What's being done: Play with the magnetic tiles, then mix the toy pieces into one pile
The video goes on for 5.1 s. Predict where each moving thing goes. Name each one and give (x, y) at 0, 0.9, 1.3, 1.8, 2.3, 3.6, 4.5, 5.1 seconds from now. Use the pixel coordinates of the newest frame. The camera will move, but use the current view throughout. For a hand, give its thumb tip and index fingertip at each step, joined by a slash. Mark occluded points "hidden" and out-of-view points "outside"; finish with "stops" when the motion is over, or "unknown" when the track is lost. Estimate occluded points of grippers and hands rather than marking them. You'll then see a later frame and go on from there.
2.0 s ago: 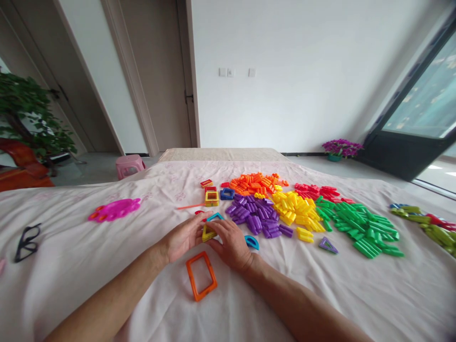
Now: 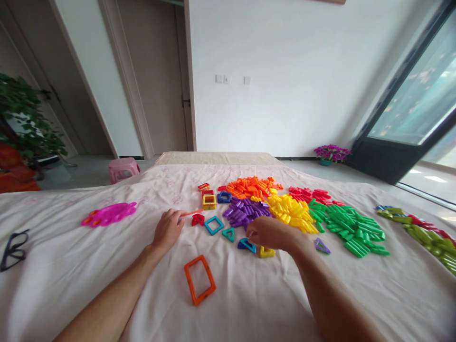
right hand: (255, 238)/(255, 245) (215, 250)/(213, 252) stops

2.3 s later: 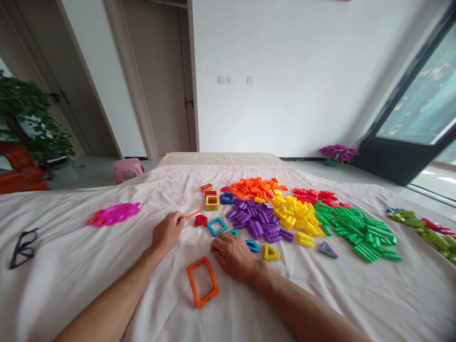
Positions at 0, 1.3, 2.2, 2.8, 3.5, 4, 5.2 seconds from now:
left hand: (182, 219)/(184, 220) (185, 220)/(189, 221) (189, 223)/(191, 224) (188, 221)/(191, 216) (192, 226)/(198, 214) (183, 221)/(188, 216) (198, 223)/(197, 223)

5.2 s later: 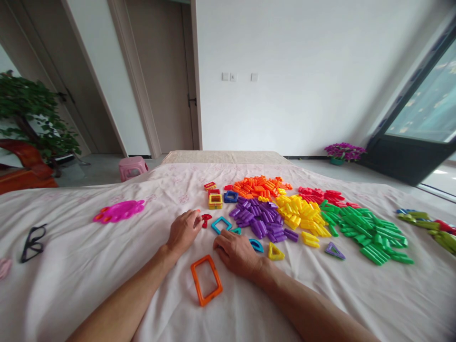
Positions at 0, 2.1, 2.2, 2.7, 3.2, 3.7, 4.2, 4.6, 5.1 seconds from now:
red semicircular magnetic tile: (207, 218) (207, 218) (207, 218) (207, 218) (205, 219) (197, 219) (196, 218) (201, 223) (202, 221)
red semicircular magnetic tile: (204, 223) (204, 222) (204, 222) (204, 222) (202, 222) (195, 221) (193, 221) (199, 225) (201, 226)
right hand: (220, 249)/(217, 250) (220, 249)/(216, 250) (220, 249)/(216, 250) (220, 249)/(217, 250) (219, 247)/(216, 249) (219, 248)/(216, 249) (222, 241)/(218, 241) (225, 235)/(218, 227) (232, 238)/(233, 230)

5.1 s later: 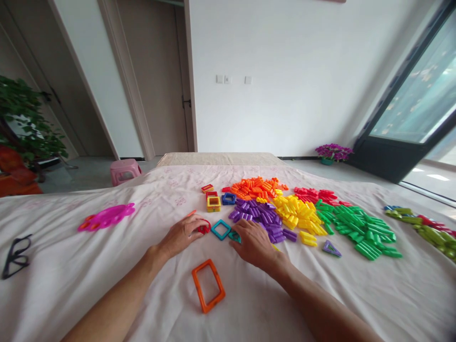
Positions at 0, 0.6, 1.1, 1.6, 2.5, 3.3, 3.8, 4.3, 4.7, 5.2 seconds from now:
red semicircular magnetic tile: (201, 230) (199, 231) (197, 230) (206, 237) (206, 237) (208, 237) (210, 236) (210, 236) (211, 236) (211, 241)
left hand: (203, 234)/(209, 227) (202, 237)/(203, 230) (201, 236)/(203, 230) (207, 243)/(206, 237) (208, 241)/(212, 233) (207, 241)/(211, 227) (207, 241)/(211, 230) (210, 241)/(211, 233) stops
right hand: (233, 241)/(233, 233) (232, 234)/(226, 229) (232, 236)/(229, 239) (222, 246)/(211, 238) (220, 250)/(204, 240) (216, 248)/(214, 239) (216, 244)/(215, 240) (220, 237)/(217, 237) (218, 240)/(216, 240) (220, 242)/(214, 243)

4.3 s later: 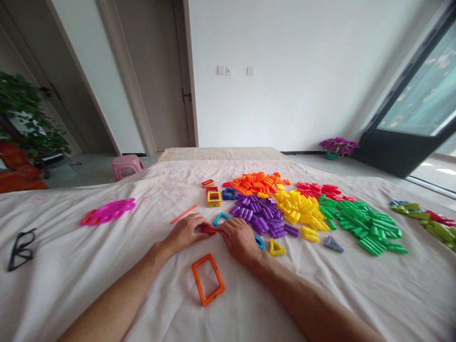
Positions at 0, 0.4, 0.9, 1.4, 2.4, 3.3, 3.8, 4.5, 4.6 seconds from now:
red semicircular magnetic tile: (209, 231) (210, 231) (211, 236) (209, 235) (209, 242) (210, 245) stops
right hand: (219, 232)/(217, 232) (218, 235)/(216, 235) (220, 237)/(214, 238) (219, 238)/(210, 234) (215, 244)/(205, 237) (216, 244)/(207, 242) stops

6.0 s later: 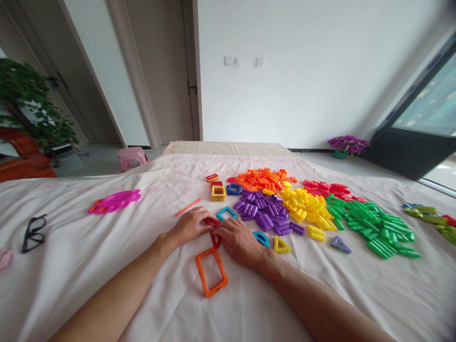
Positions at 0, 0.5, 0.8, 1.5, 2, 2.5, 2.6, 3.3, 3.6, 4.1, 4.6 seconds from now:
left hand: (215, 228)/(216, 221) (214, 227)/(216, 221) (214, 227)/(216, 221) (214, 227)/(216, 221) (214, 228)/(216, 222) (214, 227)/(216, 221) (214, 227)/(215, 221) (214, 227)/(216, 221) (214, 227)/(216, 221) (214, 227)/(216, 221) (210, 220)/(211, 215)

